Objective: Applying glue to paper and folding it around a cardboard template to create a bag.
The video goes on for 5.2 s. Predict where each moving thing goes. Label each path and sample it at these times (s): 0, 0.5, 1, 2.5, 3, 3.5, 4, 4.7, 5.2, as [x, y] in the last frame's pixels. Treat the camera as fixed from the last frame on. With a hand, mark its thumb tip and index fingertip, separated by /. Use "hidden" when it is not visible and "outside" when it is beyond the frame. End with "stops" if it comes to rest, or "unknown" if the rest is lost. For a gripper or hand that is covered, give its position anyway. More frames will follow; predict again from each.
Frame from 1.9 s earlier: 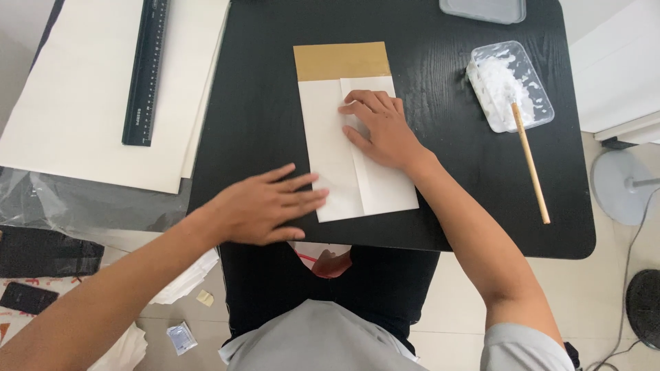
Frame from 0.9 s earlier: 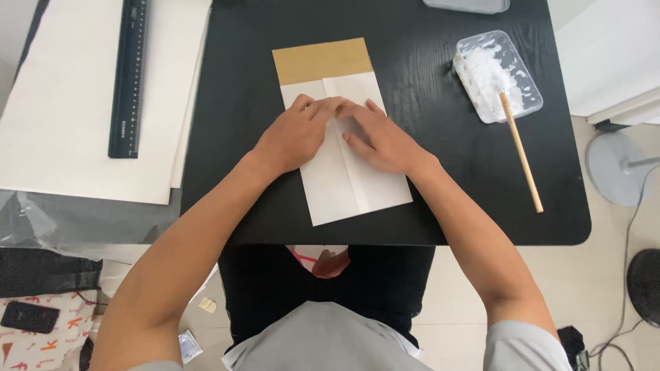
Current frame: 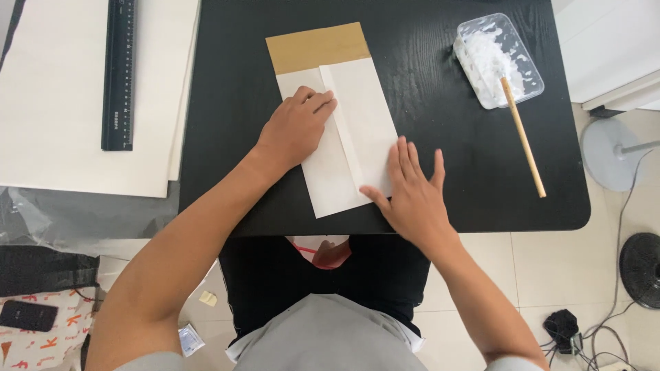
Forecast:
white folded paper sheet: [339, 137] [340, 141] [339, 143] [363, 138] [355, 132] stops
brown cardboard template: [318, 48] [313, 52] [309, 56] [310, 51] [297, 46] stops
long wooden glue stick: [522, 133] [522, 133] [522, 133] [591, 72] outside [610, 10] [606, 12] [561, 24] [523, 30]
left hand: [320, 117]/[331, 106] [316, 122]/[326, 110] [310, 121]/[323, 95] [398, 104]/[378, 108] [394, 99]/[376, 99] [390, 92]/[386, 93] [391, 91]/[390, 92] [389, 94]/[393, 85] [390, 95]/[396, 79]
right hand: [359, 187]/[393, 151] [383, 238]/[405, 198] [387, 227]/[400, 193] [562, 70]/[566, 58] [593, 0]/[580, 13] [569, 18]/[557, 28] [572, 21]/[556, 31] [547, 20]/[531, 27] [485, 27]/[480, 35]

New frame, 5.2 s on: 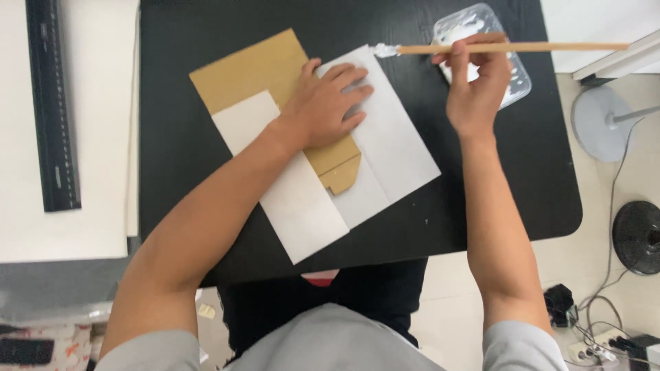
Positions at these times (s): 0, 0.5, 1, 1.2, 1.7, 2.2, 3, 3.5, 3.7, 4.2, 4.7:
long wooden glue stick: [503, 47] [491, 51] [486, 53] [484, 54] [492, 54] [501, 52] [513, 53] [517, 53] [518, 54] [518, 57] [517, 62]
right hand: [460, 40]/[456, 48] [444, 40]/[441, 48] [437, 45]/[441, 51] [436, 47]/[437, 55] [441, 46]/[441, 57] [450, 47]/[448, 58] [460, 53]/[455, 61] [466, 60]/[457, 66] [466, 58]/[460, 65] [471, 66]/[462, 69] [474, 69]/[461, 75]

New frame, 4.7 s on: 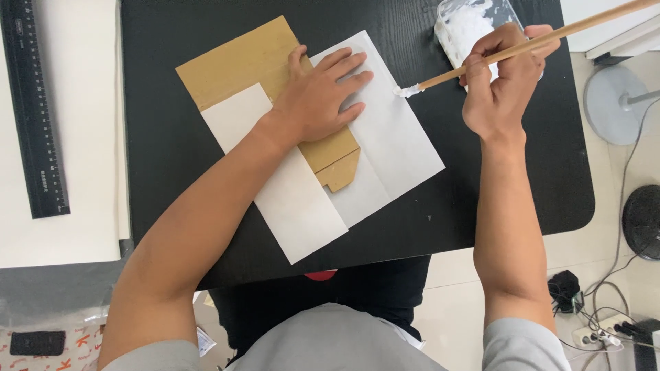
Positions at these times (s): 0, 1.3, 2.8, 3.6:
long wooden glue stick: [531, 45] [561, 67] [559, 118] [559, 127]
right hand: [483, 55]/[468, 61] [562, 53]/[544, 63] [509, 99]/[501, 115] [503, 107]/[491, 125]

